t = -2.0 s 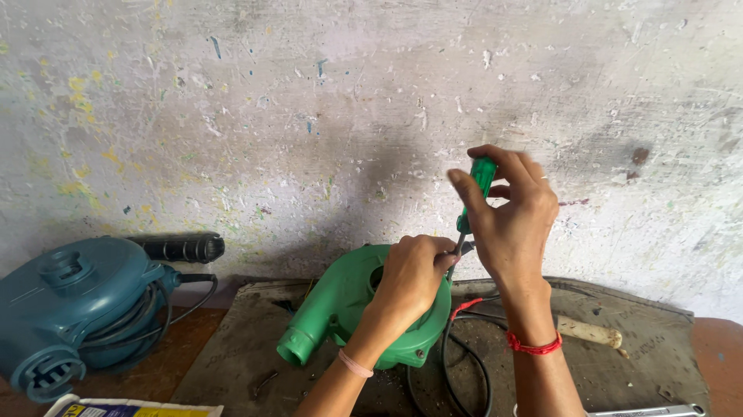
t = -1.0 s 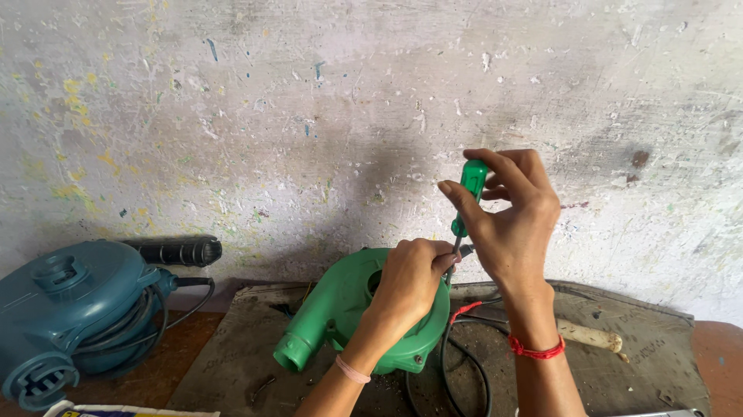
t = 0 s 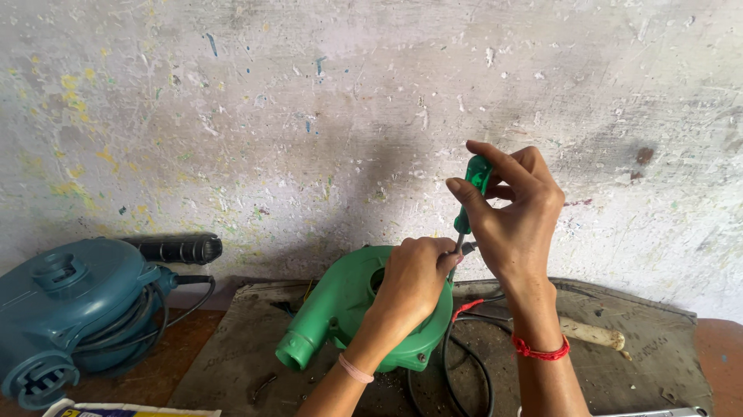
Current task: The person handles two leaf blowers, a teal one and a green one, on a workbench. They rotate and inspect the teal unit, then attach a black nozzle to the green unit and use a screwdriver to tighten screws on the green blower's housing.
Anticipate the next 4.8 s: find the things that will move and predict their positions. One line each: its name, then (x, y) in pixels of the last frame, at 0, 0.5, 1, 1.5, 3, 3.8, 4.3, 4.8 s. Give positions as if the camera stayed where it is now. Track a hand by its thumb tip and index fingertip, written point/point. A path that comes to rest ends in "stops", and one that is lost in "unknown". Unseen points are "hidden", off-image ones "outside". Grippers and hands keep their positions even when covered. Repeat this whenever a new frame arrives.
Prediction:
right hand: (451, 183)/(470, 142) (471, 182)/(475, 138) (452, 184)/(469, 143) (460, 182)/(467, 146) (472, 188)/(477, 152) (471, 180)/(476, 145) (454, 183)/(470, 143) (448, 184)/(467, 147)

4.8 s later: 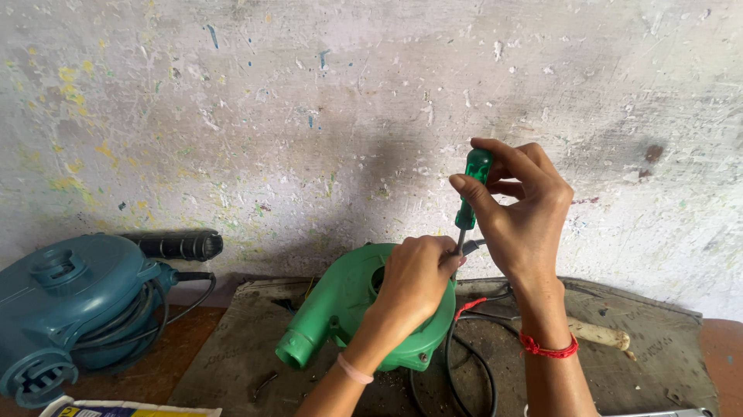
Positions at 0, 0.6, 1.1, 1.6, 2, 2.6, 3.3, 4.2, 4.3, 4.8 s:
left hand: (465, 258)/(457, 258) (416, 250)/(401, 233) (419, 249)/(404, 228) (427, 241)/(405, 210) (453, 276)/(414, 224) (468, 238)/(476, 237) (467, 242)/(472, 243) stops
right hand: (454, 181)/(474, 143) (472, 168)/(488, 135) (479, 176)/(476, 140) (464, 173)/(481, 132) (473, 184)/(476, 142) (465, 176)/(477, 135) (471, 177)/(480, 138) (474, 171)/(480, 136) (461, 177)/(475, 138) (479, 169)/(481, 131)

